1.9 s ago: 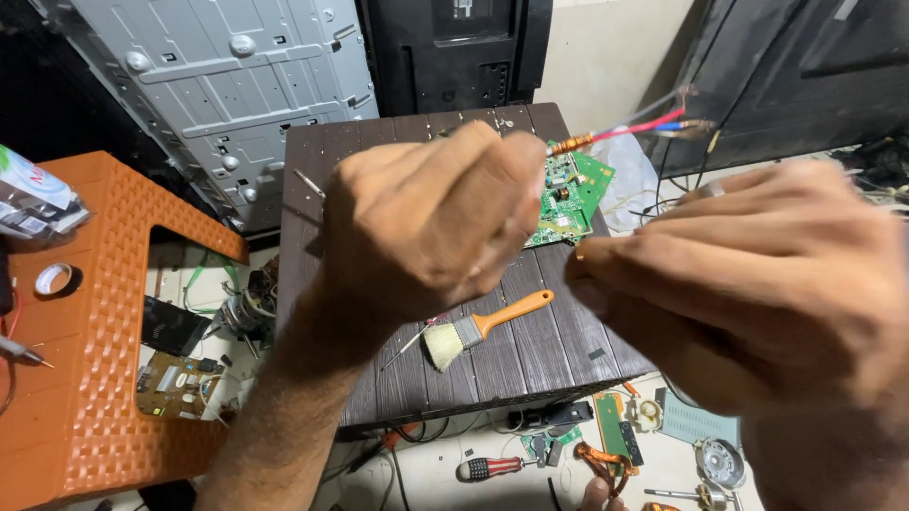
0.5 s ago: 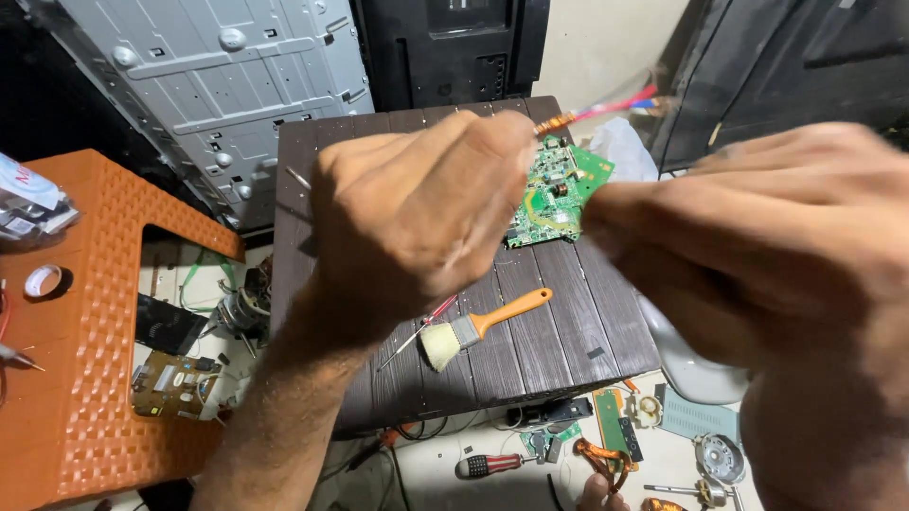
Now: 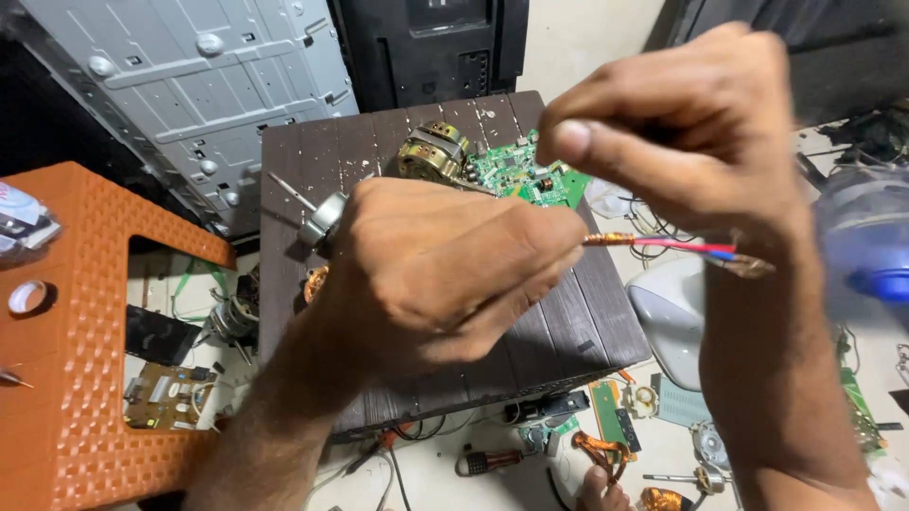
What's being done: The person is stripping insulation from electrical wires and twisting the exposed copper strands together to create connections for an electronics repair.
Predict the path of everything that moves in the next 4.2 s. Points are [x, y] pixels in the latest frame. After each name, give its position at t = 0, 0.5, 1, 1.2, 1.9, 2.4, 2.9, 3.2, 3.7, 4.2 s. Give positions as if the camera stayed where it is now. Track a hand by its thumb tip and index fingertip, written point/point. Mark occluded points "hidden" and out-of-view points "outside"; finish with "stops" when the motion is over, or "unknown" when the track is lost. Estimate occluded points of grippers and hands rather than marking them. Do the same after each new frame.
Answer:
bundle of red, blue and grey wires with copper wrap: [596, 240] [495, 123] [526, 141] [525, 139] [586, 191] [462, 97] [480, 113] [490, 117] [508, 123] [516, 123]
left hand: [562, 239]/[568, 254] [476, 145]/[479, 147] [483, 150]/[500, 141] [490, 153]/[498, 146] [544, 205]/[555, 217] [439, 117]/[446, 126] [457, 134]/[459, 139] [460, 136]/[479, 143] [479, 158]/[487, 140] [497, 142]/[489, 162]
right hand: [558, 143]/[561, 157] [537, 256]/[533, 243] [557, 256]/[562, 241] [546, 265]/[546, 244] [545, 183]/[538, 187] [549, 262]/[548, 229] [586, 58]/[581, 64] [567, 90]/[574, 82] [581, 79]/[591, 79] [561, 88]/[584, 94]

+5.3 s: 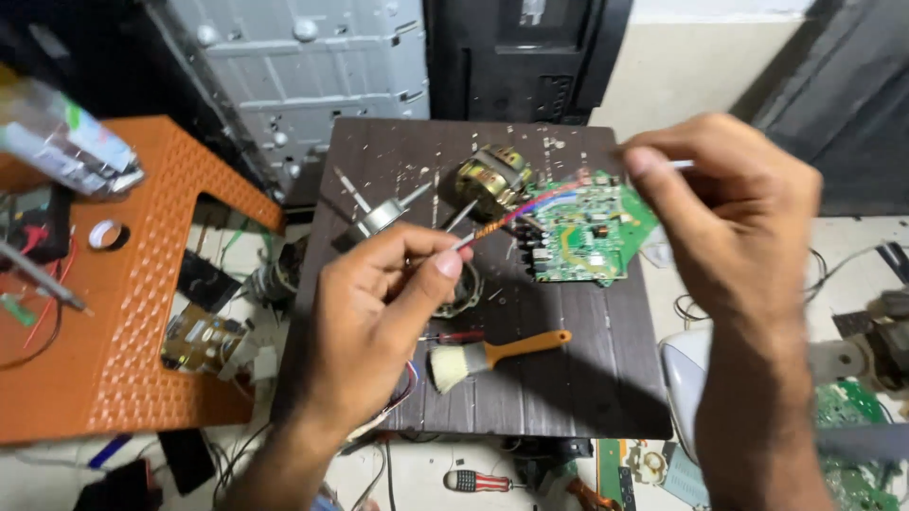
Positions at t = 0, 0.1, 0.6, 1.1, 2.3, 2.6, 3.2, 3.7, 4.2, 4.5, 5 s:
bundle of red, blue and grey wires with copper wrap: [483, 230] [469, 223] [484, 246] [515, 274] [503, 256] [494, 245] [492, 245] [499, 250] stops
thin copper wire strand: hidden hidden [491, 295] [500, 290] [489, 282] [477, 277] [483, 270] [490, 266] stops
left hand: [451, 270]/[470, 266] [434, 259]/[457, 255] [450, 266]/[464, 267] [492, 287]/[498, 284] [482, 267]/[494, 251] [477, 259]/[485, 245] [475, 256]/[480, 246] [477, 259]/[482, 245] [478, 260]/[485, 247] [472, 258]/[484, 251] [479, 260]/[486, 254]
right hand: [634, 157]/[630, 162] [640, 161]/[640, 163] [506, 315]/[502, 303] [503, 291]/[500, 279] [499, 283]/[499, 266] [487, 269]/[483, 265] [496, 271]/[492, 263] [503, 270]/[499, 265] stops

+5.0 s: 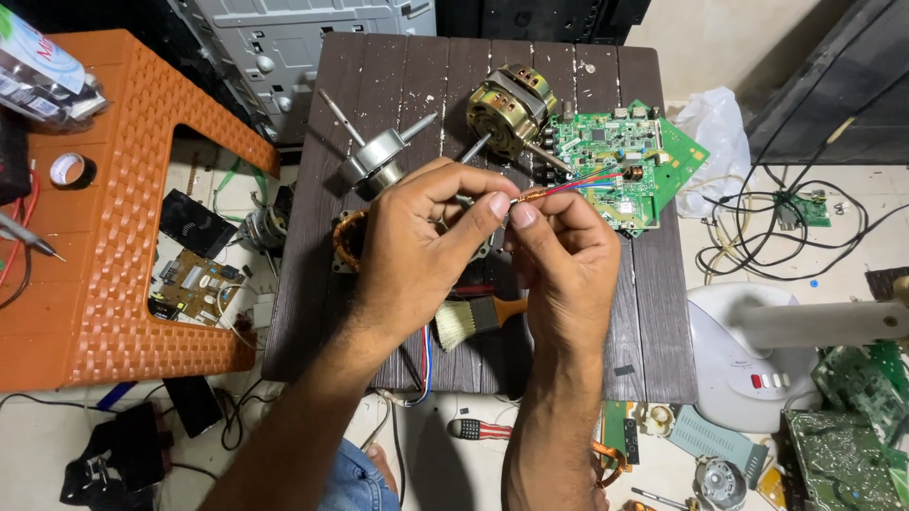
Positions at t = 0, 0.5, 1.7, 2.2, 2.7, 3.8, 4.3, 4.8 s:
bundle of red, blue and grey wires with copper wrap: [528, 196] [524, 198] [522, 195] [517, 188] [515, 189] [553, 257] [520, 201] [563, 278]
thin copper wire strand: [511, 212] [508, 212] [508, 219] [506, 218] [515, 214] [533, 235] [504, 239] [558, 254]
left hand: [504, 209]/[513, 201] [496, 203]/[502, 206] [500, 218]/[501, 208] [492, 205]/[492, 191] [489, 199]/[490, 195] [523, 266]/[526, 254] [495, 212]/[497, 201] [533, 288]/[539, 290]
right hand: [525, 214]/[526, 213] [521, 215]/[523, 214] [520, 215]/[522, 203] [515, 230]/[513, 203] [530, 237]/[532, 226] [548, 228]/[547, 222] [519, 277]/[515, 264] [574, 242]/[575, 236]

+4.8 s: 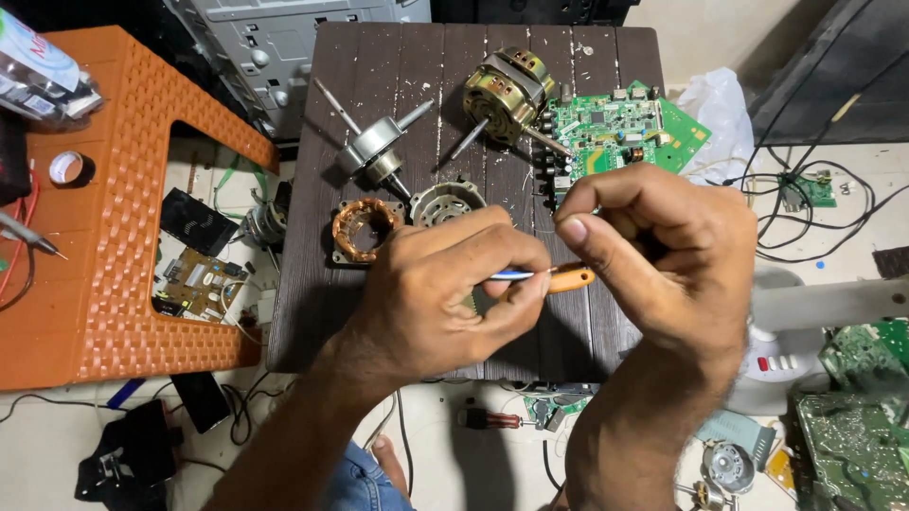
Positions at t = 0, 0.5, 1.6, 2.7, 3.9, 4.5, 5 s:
bundle of red, blue and grey wires with copper wrap: [560, 268] [556, 264] [516, 195] [552, 252] [551, 271] [518, 203] [536, 230]
thin copper wire strand: [554, 244] [551, 240] [497, 235] [535, 242] [537, 257] [510, 246] [533, 261]
left hand: [529, 279]/[535, 280] [524, 277]/[535, 269] [488, 211]/[494, 192] [521, 262]/[526, 246] [524, 275]/[533, 259] [488, 218]/[494, 205] [510, 233]/[512, 230]
right hand: [570, 232]/[572, 226] [572, 226]/[574, 222] [505, 280]/[502, 271] [530, 250]/[521, 235] [535, 260]/[530, 247] [508, 307]/[502, 291] [540, 308]/[549, 282]

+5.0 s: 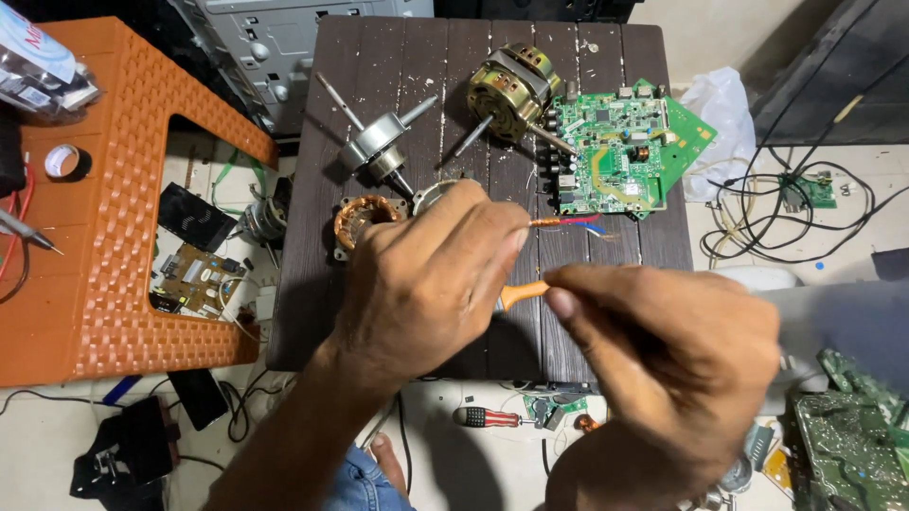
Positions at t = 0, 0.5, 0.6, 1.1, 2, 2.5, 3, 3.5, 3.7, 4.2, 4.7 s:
bundle of red, blue and grey wires with copper wrap: [541, 223] [594, 321] [590, 312] [539, 228] [595, 325] [533, 227] [582, 319] [568, 269] [537, 215] [594, 316] [550, 240]
thin copper wire strand: [538, 255] [577, 257] [555, 255] [515, 263] [568, 273] [507, 274] [589, 286] [546, 278] [510, 259] [589, 281] [522, 269]
left hand: [514, 226]/[516, 223] [552, 320]/[565, 318] [549, 316]/[560, 309] [501, 240]/[511, 233] [553, 335]/[560, 329] [498, 239]/[508, 230] [547, 321]/[554, 322] [532, 276]/[540, 270] [500, 227]/[509, 218] [558, 309]/[563, 306] [510, 238]/[519, 239]
right hand: [545, 304]/[555, 278] [587, 200]/[586, 194] [560, 205]/[556, 200] [507, 288]/[506, 291] [580, 225]/[577, 223] [505, 313]/[506, 312] [624, 262]/[622, 252] [526, 274]/[515, 266] [517, 307]/[512, 301] [611, 248]/[610, 237] [521, 294]/[515, 287]

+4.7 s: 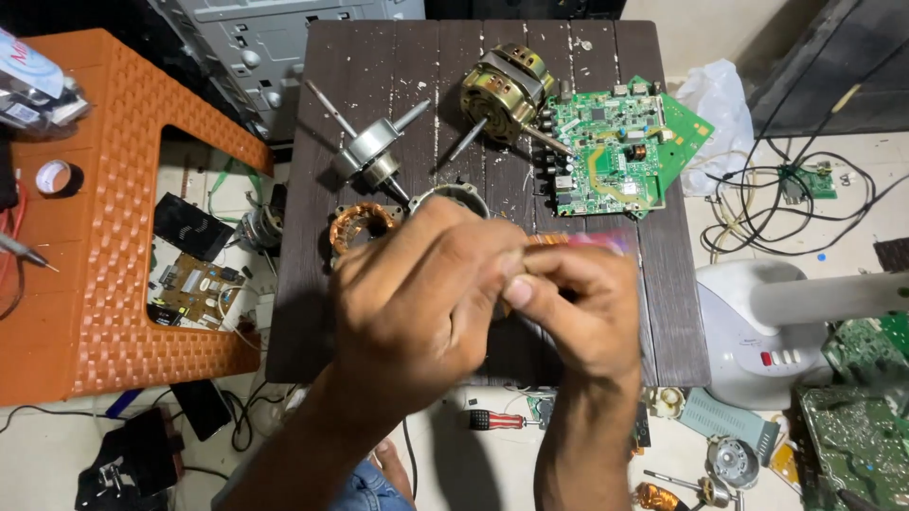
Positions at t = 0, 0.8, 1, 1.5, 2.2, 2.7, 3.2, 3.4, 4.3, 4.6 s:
bundle of red, blue and grey wires with copper wrap: [541, 241] [568, 306] [553, 270] [519, 219] [573, 301] [517, 213] [581, 324] [592, 329] [573, 320] [574, 342]
thin copper wire strand: [516, 270] [545, 273] [535, 272] [510, 246] [541, 276] [499, 247] [569, 290] [560, 301] [567, 302] [563, 309]
left hand: [501, 240]/[510, 240] [536, 303]/[542, 300] [524, 274]/[527, 264] [484, 214]/[493, 221] [534, 286]/[542, 301] [480, 213]/[494, 210] [541, 322]/[559, 305] [545, 335]/[566, 318] [535, 310]/[537, 312] [539, 347]/[548, 340]
right hand: [515, 294]/[509, 288] [551, 247]/[545, 247] [521, 271]/[516, 266] [525, 285]/[518, 260] [532, 276]/[517, 263] [506, 296]/[499, 282] [585, 259]/[577, 253] [561, 264]/[554, 262] [584, 303]/[577, 278] [587, 283]/[579, 276]

